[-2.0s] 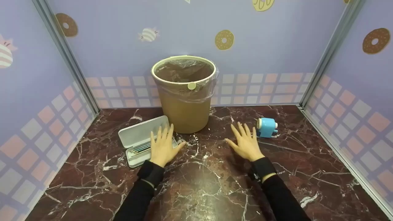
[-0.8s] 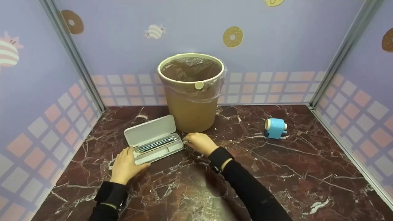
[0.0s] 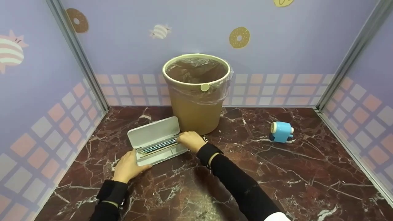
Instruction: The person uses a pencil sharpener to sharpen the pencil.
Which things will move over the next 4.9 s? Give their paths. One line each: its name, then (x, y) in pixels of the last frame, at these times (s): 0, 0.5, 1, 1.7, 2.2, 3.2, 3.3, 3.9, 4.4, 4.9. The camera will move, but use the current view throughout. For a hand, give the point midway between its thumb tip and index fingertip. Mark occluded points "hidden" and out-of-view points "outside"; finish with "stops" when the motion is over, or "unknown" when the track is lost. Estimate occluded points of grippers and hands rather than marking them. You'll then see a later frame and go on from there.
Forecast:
yellow pencil: (157, 153) (158, 151) (159, 150) (160, 150) (159, 149) (162, 148) (166, 147) (197, 146) (219, 142) (233, 140)
right hand: (180, 141) (175, 141) (177, 140) (176, 138) (176, 138) (185, 138) (189, 139) (213, 146) (227, 151) (234, 154)

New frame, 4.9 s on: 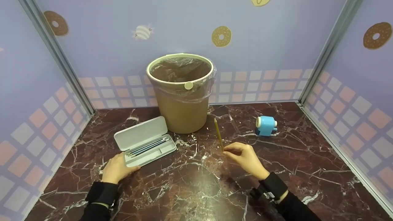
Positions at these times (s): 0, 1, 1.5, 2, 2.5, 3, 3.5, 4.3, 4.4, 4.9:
yellow pencil: (219, 135) (215, 137) (211, 140) (211, 140) (214, 141) (208, 145) (211, 150) stops
left hand: (131, 158) (202, 146) (213, 148) (213, 148) (208, 151) (190, 150) (196, 153) (196, 152) (196, 152) (193, 151)
right hand: (221, 149) (217, 153) (214, 155) (214, 156) (217, 154) (223, 146) (220, 148) (220, 149) stops

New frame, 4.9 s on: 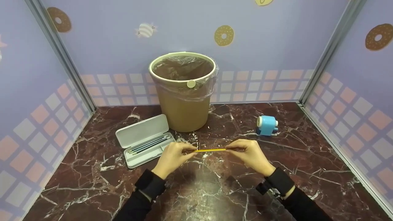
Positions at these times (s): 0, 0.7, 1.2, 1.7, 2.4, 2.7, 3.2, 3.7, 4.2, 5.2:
yellow pencil: (212, 150) (212, 152) (212, 153) (210, 153) (210, 153) (208, 153) (205, 153) (203, 154) (202, 156) (200, 160)
blue hand-crank pencil sharpener: (266, 125) (266, 125) (266, 125) (266, 125) (265, 125) (266, 125) (260, 130) (242, 148) (233, 157) (226, 162)
left hand: (195, 149) (194, 151) (190, 153) (189, 154) (188, 154) (187, 154) (184, 155) (184, 155) (182, 157) (181, 160)
right hand: (224, 147) (229, 147) (255, 133) (269, 120) (268, 120) (268, 121) (262, 126) (245, 142) (237, 152) (228, 157)

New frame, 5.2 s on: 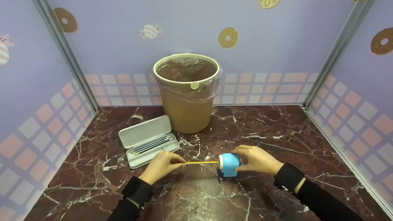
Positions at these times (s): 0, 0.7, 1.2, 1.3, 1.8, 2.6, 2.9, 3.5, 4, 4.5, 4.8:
left hand: (183, 161) (183, 162) (184, 161) (184, 162) (185, 163) (185, 162) (186, 162) (186, 162) (188, 162) (191, 162) (192, 162)

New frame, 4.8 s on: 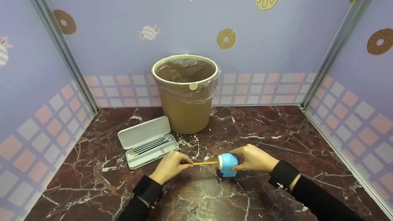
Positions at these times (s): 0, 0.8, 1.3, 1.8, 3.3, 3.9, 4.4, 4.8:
yellow pencil: (206, 163) (207, 163) (207, 163) (207, 163) (179, 166) stops
blue hand-crank pencil sharpener: (228, 165) (228, 165) (228, 165) (227, 165) (216, 167) stops
left hand: (191, 162) (192, 163) (192, 163) (192, 162) (212, 166) stops
right hand: (227, 160) (227, 160) (227, 160) (227, 160) (214, 162) (214, 162) (214, 162) (218, 161)

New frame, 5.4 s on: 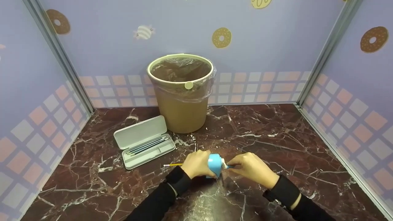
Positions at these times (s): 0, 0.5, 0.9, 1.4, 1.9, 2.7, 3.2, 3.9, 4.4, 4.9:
right hand: (226, 166) (225, 163) (225, 159) (223, 152) (223, 149) (222, 160) (224, 167) (224, 171) (225, 176) (227, 177)

